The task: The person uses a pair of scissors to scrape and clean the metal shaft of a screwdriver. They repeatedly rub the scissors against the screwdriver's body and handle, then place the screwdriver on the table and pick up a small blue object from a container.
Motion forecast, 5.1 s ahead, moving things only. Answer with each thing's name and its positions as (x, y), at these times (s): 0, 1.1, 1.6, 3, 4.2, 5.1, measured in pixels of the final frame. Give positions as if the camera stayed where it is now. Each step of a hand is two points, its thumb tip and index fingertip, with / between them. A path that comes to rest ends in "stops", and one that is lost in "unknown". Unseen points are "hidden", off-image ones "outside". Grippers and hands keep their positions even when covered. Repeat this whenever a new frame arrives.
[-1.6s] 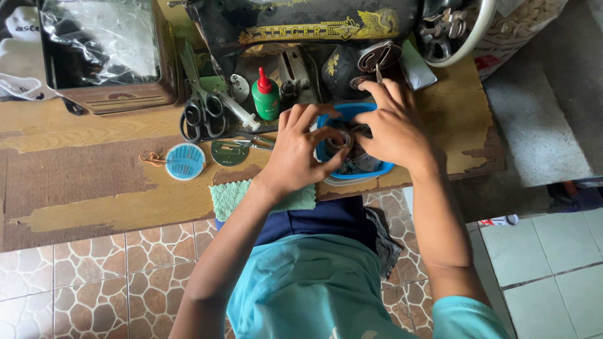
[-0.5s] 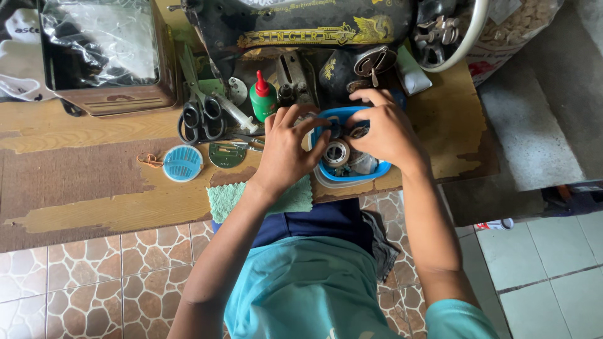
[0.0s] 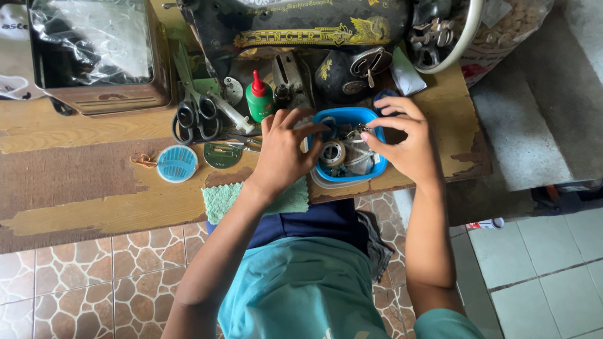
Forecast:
dark blue thread spool: hidden hidden hidden (349, 126) (357, 135) (280, 176)
roll of yellowish tape: (331, 153) (331, 153) (352, 158) (362, 137) (354, 139) (354, 139)
slim metal tool: hidden hidden hidden (314, 120) hidden (258, 154)
left hand: (320, 141)/(324, 129) (317, 148)/(333, 132) (326, 150)/(328, 140) (322, 124)/(315, 116) (330, 138)/(326, 131) (223, 163)/(231, 151)
right hand: (364, 137)/(369, 124) (357, 146)/(359, 132) (353, 156)/(366, 147) (348, 133)/(355, 125) (357, 143)/(356, 134) (281, 187)/(285, 168)

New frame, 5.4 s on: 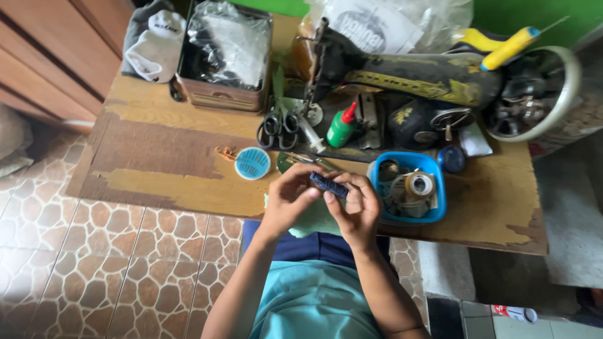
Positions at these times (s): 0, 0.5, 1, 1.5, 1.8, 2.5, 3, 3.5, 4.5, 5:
dark blue thread spool: (329, 185) (316, 175) (305, 172) (313, 175) (318, 173) (317, 172) (321, 175) (327, 172) (321, 174) (322, 176)
left hand: (315, 191)/(317, 174) (316, 186)/(318, 174) (310, 180)/(307, 169) (309, 179)/(313, 170) (313, 181)/(316, 170) (315, 180)/(315, 167) (320, 183)/(322, 165) (318, 178)/(324, 164) (322, 186)/(313, 161) (322, 190)/(317, 171)
right hand: (328, 195)/(337, 181) (317, 194)/(325, 175) (312, 193)/(312, 181) (317, 194)/(318, 179) (322, 190)/(321, 176) (322, 194)/(331, 172) (327, 191)/(330, 167) (329, 191)/(332, 164) (333, 191)/(330, 179) (325, 192)/(328, 180)

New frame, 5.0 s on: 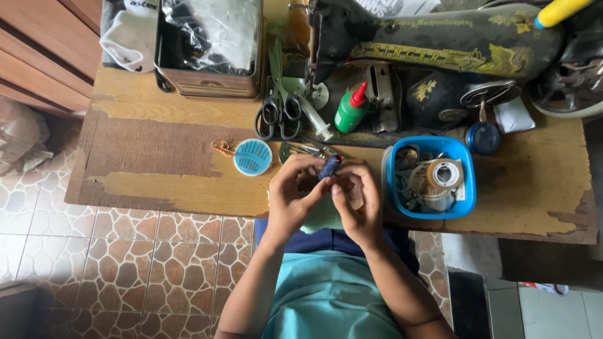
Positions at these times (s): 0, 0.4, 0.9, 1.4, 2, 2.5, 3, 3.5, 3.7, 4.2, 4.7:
dark blue thread spool: (330, 168) (338, 175) (338, 175) (341, 173) (342, 175) (339, 178) (346, 175) stops
left hand: (331, 183)/(323, 163) (332, 185)/(330, 168) (335, 186)/(334, 170) (335, 185)/(332, 167) (338, 187)/(334, 172) (338, 189)/(332, 178) (337, 192)/(335, 178) (336, 196)/(335, 181) (336, 195)/(336, 182) (338, 195)/(336, 182) (334, 191)/(336, 183)
right hand: (335, 186)/(337, 172) (337, 184)/(346, 166) (340, 183)/(346, 166) (343, 184)/(345, 166) (344, 185)/(346, 167) (342, 186)/(341, 169) (353, 180)/(352, 166) (354, 180)/(353, 165) (354, 180)/(353, 165) (355, 181)/(354, 166) (353, 182)/(352, 170)

